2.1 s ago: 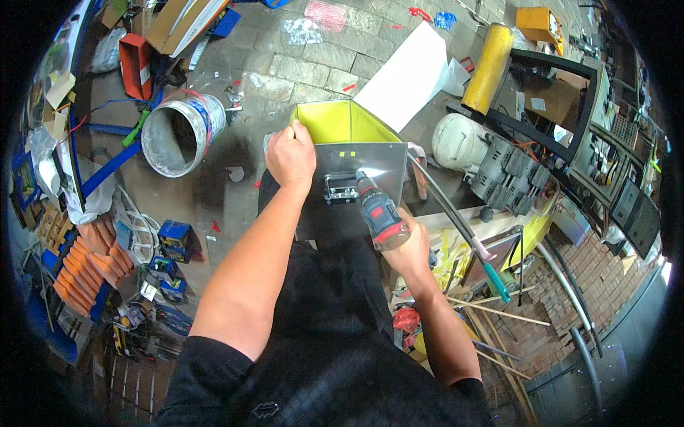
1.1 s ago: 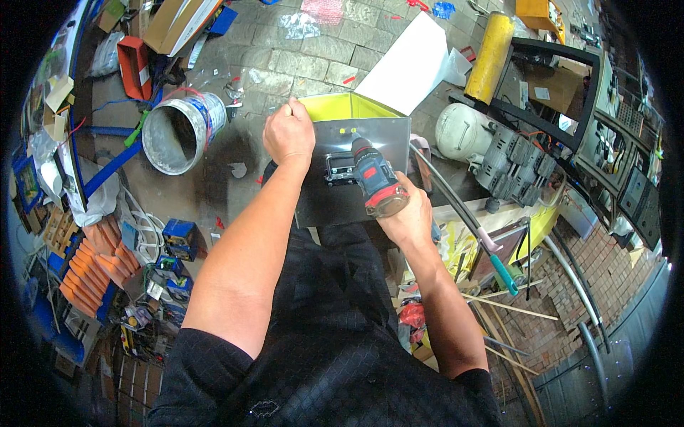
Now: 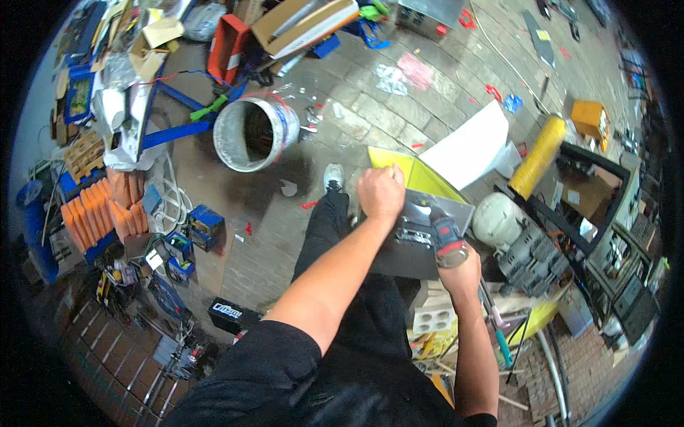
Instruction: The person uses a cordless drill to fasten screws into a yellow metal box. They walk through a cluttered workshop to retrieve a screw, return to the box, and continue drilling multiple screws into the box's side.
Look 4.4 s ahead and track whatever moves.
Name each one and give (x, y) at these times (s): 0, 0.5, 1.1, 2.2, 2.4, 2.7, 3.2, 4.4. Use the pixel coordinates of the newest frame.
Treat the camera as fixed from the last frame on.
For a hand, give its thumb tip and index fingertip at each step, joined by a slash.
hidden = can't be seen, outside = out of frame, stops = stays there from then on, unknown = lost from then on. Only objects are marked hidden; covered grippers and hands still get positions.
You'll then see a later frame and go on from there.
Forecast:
cordless drill: (448, 238) (442, 243) (420, 253) (411, 272) (406, 281) (415, 284) (513, 224) (614, 144)
metal box with yellow lining: (417, 211) (412, 208) (392, 199) (394, 204) (394, 204) (394, 204) (394, 204) hidden
gray conical drill bit: (432, 205) (420, 216) hidden hidden hidden hidden (516, 189) hidden
left hand: (397, 167)/(391, 181) (386, 178)/(382, 189) (361, 190)/(348, 181) (192, 147)/(191, 154) (214, 117)/(214, 123) (271, 49)/(270, 56) (316, 13)/(311, 24) outside
right hand: (438, 255)/(449, 250) (430, 258)/(444, 247) (415, 269)/(423, 259) (393, 274)/(403, 275) (389, 278)/(398, 280) (394, 282)/(400, 282) (494, 222)/(506, 212) (610, 137)/(608, 144)

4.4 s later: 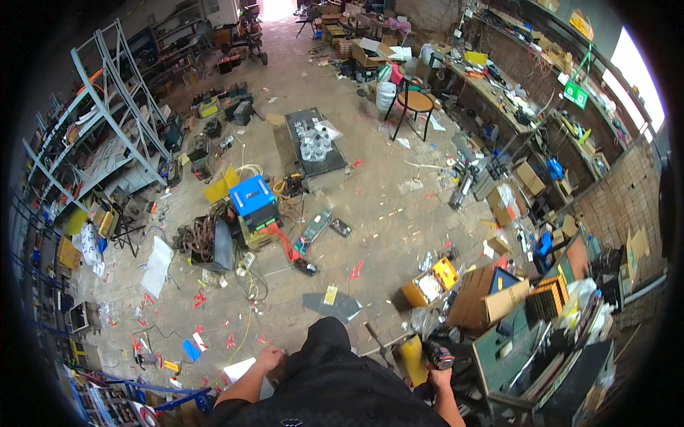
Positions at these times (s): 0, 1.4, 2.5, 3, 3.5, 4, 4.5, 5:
cordless drill: (438, 355) (438, 123) (352, 53) (373, 60) (343, 46) (331, 38) (315, 43) (316, 47)
gray conical drill bit: hidden (426, 117) (343, 52) (340, 49) (337, 46) (334, 43) (327, 44) (320, 45)
left hand: (283, 352)/(282, 358) (343, 137)/(344, 144) (324, 47)/(325, 50) (304, 35)/(303, 37) (304, 33)/(304, 35) (306, 48)/(306, 50) (311, 61)/(310, 61) (310, 62)/(308, 62)
right hand: (427, 366)/(434, 364) (433, 129)/(432, 124) (354, 53)/(354, 54) (362, 63)/(366, 65) (338, 46)/(342, 47) (325, 38)/(331, 38) (311, 46)/(315, 49) (311, 48)/(314, 50)

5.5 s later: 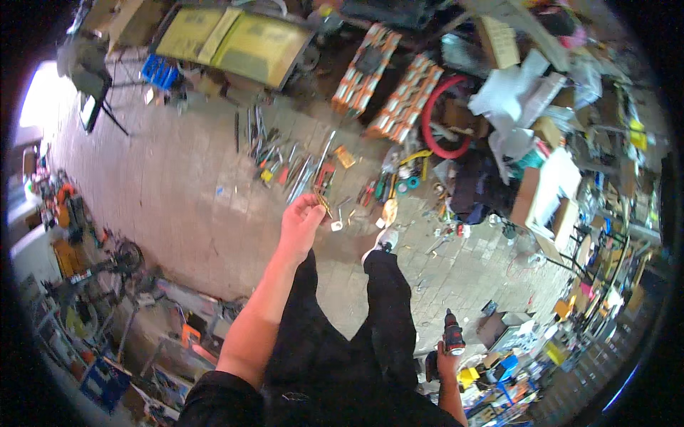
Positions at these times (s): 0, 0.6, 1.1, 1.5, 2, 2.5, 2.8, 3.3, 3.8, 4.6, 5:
cordless drill: (453, 338) (451, 373) (510, 393) (522, 390) (544, 372) (545, 371) (547, 370) (557, 362) (556, 363) (562, 381) (567, 373)
gold step drill bit: (324, 204) (521, 339) (554, 383) (569, 374) (573, 349) (588, 318) (596, 325) (597, 330) (591, 331) (586, 337) (583, 329)
gray conical drill bit: (449, 313) (471, 349) (543, 369) (547, 372) (559, 363) (556, 365) (555, 366) hidden hidden (567, 381) (571, 370)
left hand: (322, 205)/(323, 203) (481, 295)/(484, 285) (535, 364)/(533, 364) (554, 361)/(550, 362) (563, 340)/(560, 337) (581, 310)/(579, 308) (590, 319)/(589, 317) (593, 325)/(593, 322) (587, 324)/(587, 323) (583, 332)/(583, 332) (579, 325)/(579, 324)
right hand: (441, 344)/(450, 340) (438, 372)/(442, 369) (509, 386)/(514, 381) (526, 379)/(529, 379) (548, 366)/(547, 365) (549, 364)/(547, 364) (551, 363)/(549, 364) (560, 356)/(558, 356) (559, 357)/(557, 358) (564, 376)/(564, 376) (569, 368)/(567, 368)

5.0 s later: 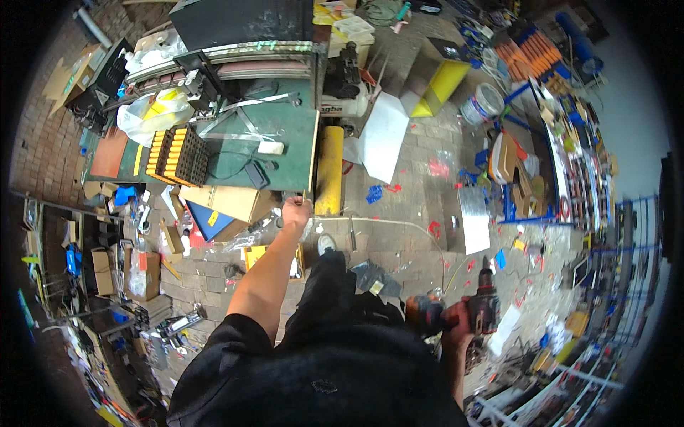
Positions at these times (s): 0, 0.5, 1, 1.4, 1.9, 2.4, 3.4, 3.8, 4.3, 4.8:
cordless drill: (483, 311) (476, 241) (439, 184) (444, 185) (451, 190) (448, 196) (449, 202) (442, 198) (427, 194) (430, 206)
gold step drill bit: (302, 197) (287, 169) (294, 158) (294, 158) (294, 158) (294, 158) (284, 170) (310, 161) (382, 123) (392, 122)
gray conical drill bit: (485, 263) (454, 191) (391, 145) (394, 149) (409, 145) (354, 140) (299, 159) stops
left hand: (305, 197)/(301, 200) (294, 177)/(278, 182) (406, 129)/(427, 143) (424, 128)/(431, 143) (439, 130)/(442, 145) (358, 133)/(369, 149) (289, 178)/(280, 183) (307, 170)/(315, 171) (370, 140)/(388, 145) (385, 142)/(388, 149)
right hand: (460, 303)/(462, 297) (448, 247)/(450, 243) (413, 199)/(411, 186) (421, 200)/(417, 188) (432, 201)/(430, 190) (427, 208)/(426, 200) (431, 213)/(431, 206) (423, 210)/(421, 202) (404, 205)/(407, 197) (405, 215)/(408, 207)

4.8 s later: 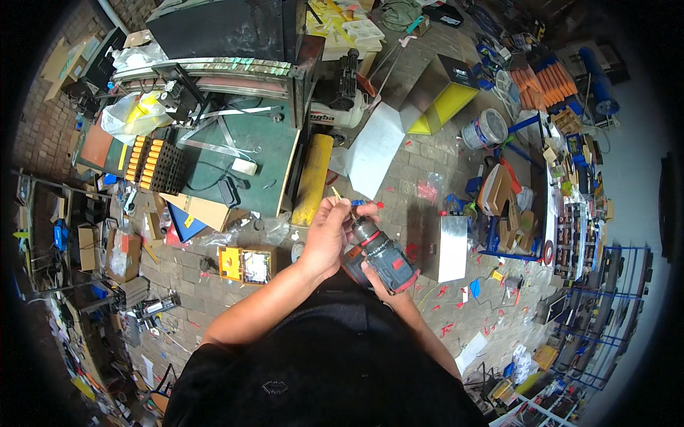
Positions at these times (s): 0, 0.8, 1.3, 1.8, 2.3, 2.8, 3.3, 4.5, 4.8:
cordless drill: (388, 262) (412, 263) (420, 274) (417, 279) (415, 278) (396, 270) (396, 268) (451, 268) (482, 254)
gold step drill bit: (341, 200) (343, 215) (336, 197) (349, 201) (357, 212) (355, 203) (347, 198) (468, 196) (510, 189)
left hand: (345, 199)/(348, 205) (354, 215)/(359, 219) (359, 186)/(372, 208) (352, 194)/(365, 206) (365, 212)/(376, 219) (360, 204)/(374, 214) (364, 196)/(372, 204) (476, 209)/(469, 203) (515, 200)/(510, 197)
right hand: (360, 267)/(365, 258) (379, 274)/(378, 260) (381, 274)/(393, 253) (378, 276)/(382, 270) (378, 278)/(381, 269) (369, 259)/(376, 252) (365, 264)/(371, 250) (426, 256)/(430, 249) (466, 237)/(468, 234)

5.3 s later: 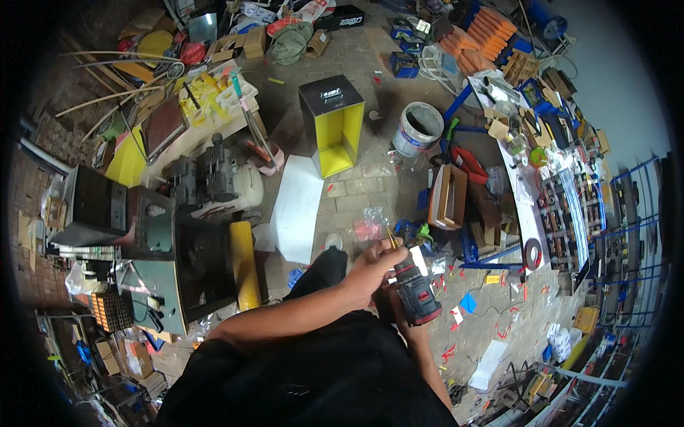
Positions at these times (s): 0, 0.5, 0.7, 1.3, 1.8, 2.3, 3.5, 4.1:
cordless drill: (415, 294) (441, 174) (431, 137) (363, 75) (349, 87) (339, 91) (342, 100) (332, 95)
gold step drill bit: (392, 241) (413, 146) (395, 118) (336, 86) (339, 99) hidden hidden (340, 115)
left hand: (397, 248)/(397, 243) (355, 155)/(358, 163) (348, 132)/(350, 141) (353, 116)/(358, 118) (355, 111)/(362, 122) (351, 114)/(354, 115) (357, 130)/(358, 123) (349, 124)/(351, 116)
right hand: (390, 295)/(394, 290) (428, 187)/(428, 176) (427, 151)/(421, 140) (371, 78)/(360, 74) (348, 83)/(340, 85) (335, 85)/(330, 86) (328, 103)/(325, 103) (321, 100)/(319, 102)

